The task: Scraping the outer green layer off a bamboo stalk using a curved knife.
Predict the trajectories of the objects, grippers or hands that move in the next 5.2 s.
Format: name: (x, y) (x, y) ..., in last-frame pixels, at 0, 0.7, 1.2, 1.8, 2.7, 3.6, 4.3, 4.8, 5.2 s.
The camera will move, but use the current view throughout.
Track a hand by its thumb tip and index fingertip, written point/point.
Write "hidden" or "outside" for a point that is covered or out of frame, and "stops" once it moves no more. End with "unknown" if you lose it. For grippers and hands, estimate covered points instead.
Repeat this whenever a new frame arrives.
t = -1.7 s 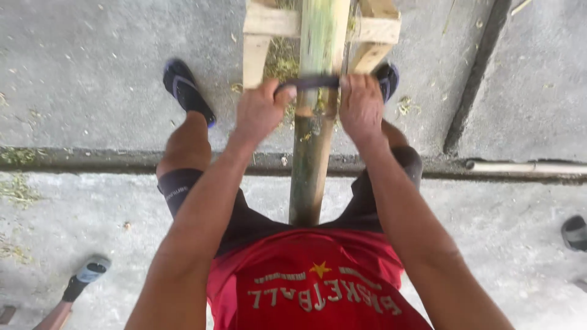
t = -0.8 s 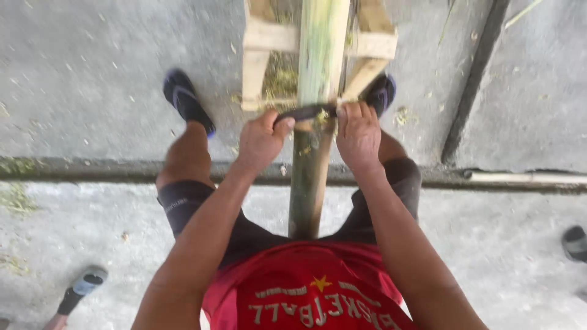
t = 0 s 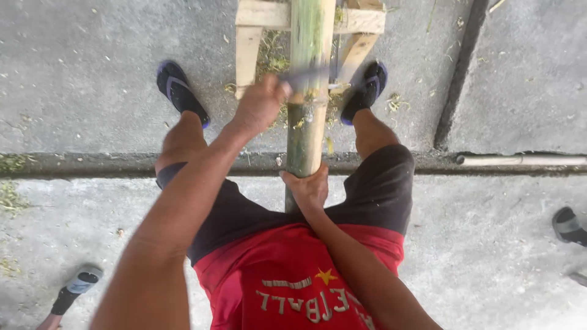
curved dark knife: (305, 75) (312, 73) (312, 72) (313, 66) (309, 62) (304, 66) (313, 71) (315, 81) (311, 61)
left hand: (274, 74)/(276, 82) (281, 72)/(275, 75) (281, 68)/(278, 72) (294, 74)/(284, 81) (282, 75)/(281, 83) (280, 68)/(280, 73) (285, 86)/(281, 92) (289, 92)/(287, 97) (283, 71)/(282, 78)
right hand: (283, 172)/(311, 161) (285, 168)/(318, 155) (285, 167)/(321, 154) (284, 166)/(316, 154) (284, 163)/(317, 153) (283, 164)/(317, 150) (282, 160)/(314, 152) (281, 166)/(311, 155) (281, 166)/(314, 154)

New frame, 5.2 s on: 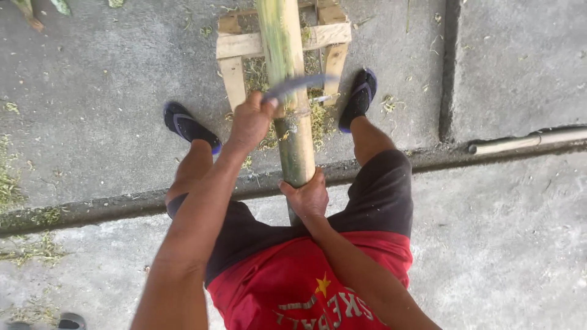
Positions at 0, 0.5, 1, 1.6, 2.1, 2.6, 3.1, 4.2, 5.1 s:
curved dark knife: (293, 83) (278, 74) (275, 67) (294, 103) (300, 103) (300, 103) (304, 105) (288, 80) (296, 103)
left hand: (269, 97)/(270, 103) (261, 97)/(257, 105) (259, 89)/(260, 95) (274, 117)/(274, 121) (280, 116)/(275, 121) (279, 123)/(281, 128) (282, 121)/(283, 122) (279, 110)/(276, 116) (262, 98)/(264, 104)

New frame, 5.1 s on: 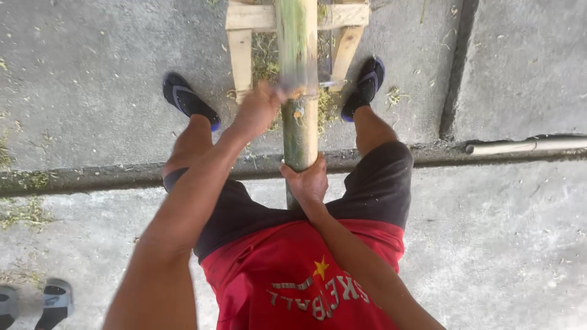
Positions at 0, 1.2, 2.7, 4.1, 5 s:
curved dark knife: (298, 84) (290, 61) (296, 68) (298, 85) (306, 93)
left hand: (264, 76)/(264, 83) (274, 90)/(273, 94) (277, 88)/(277, 94) (285, 108)/(285, 105) (283, 95)/(283, 100)

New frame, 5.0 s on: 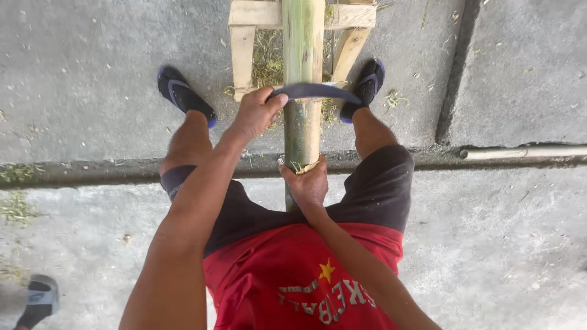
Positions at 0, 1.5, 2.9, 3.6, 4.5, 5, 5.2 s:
curved dark knife: (308, 90) (296, 105) (239, 95) (236, 87) outside outside outside
left hand: (285, 91)/(284, 96) (280, 118)/(271, 128) (239, 123)/(239, 130) (232, 112)/(233, 123) outside outside/(272, 3) outside
right hand: (282, 168)/(313, 157) (282, 165)/(315, 154) (303, 49)/(337, 9) outside (281, 116)/(325, 98) stops

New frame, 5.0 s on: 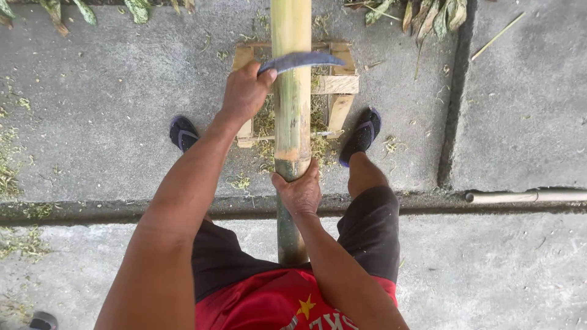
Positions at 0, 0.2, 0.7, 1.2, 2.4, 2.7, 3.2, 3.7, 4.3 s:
curved dark knife: (296, 60) (294, 49) (297, 69) (299, 93) (292, 61) (292, 61) (288, 71) (293, 59) (294, 102)
left hand: (272, 72)/(267, 82) (270, 62)/(267, 71) (274, 80)/(268, 90) (278, 99)/(273, 104) (273, 79)/(272, 91) (275, 82)/(276, 91) (271, 87)/(271, 97) (275, 81)/(276, 90) (274, 107)/(273, 113)

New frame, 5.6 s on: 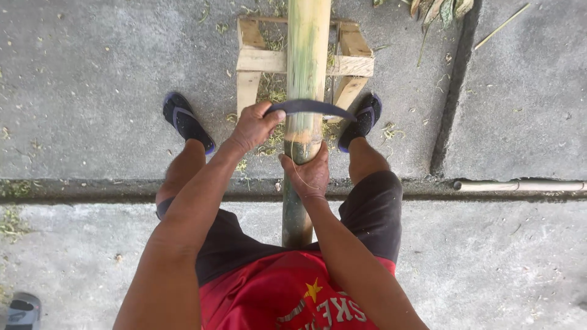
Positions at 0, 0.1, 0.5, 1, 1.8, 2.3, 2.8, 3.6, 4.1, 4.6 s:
curved dark knife: (305, 105) (304, 107) (300, 101) (301, 53) (297, 118) (299, 119) (298, 124) (308, 41) (304, 95) (310, 60)
left hand: (282, 111)/(279, 118) (284, 116)/(278, 124) (280, 111)/(273, 117) (284, 66)/(279, 79) (279, 121)/(275, 130) (278, 130)/(273, 137) (279, 130)/(273, 133) (288, 49)/(277, 62) (283, 103)/(271, 113) (288, 69)/(279, 81)
right hand: (281, 158)/(325, 140) (281, 157)/(325, 140) (360, 120)/(369, 106) (333, 50)/(339, 46) (324, 119)/(332, 112) (330, 120)/(336, 120) (328, 131)/(334, 125) (337, 47)/(344, 40) (335, 99)/(342, 90) (343, 65)/(347, 55)

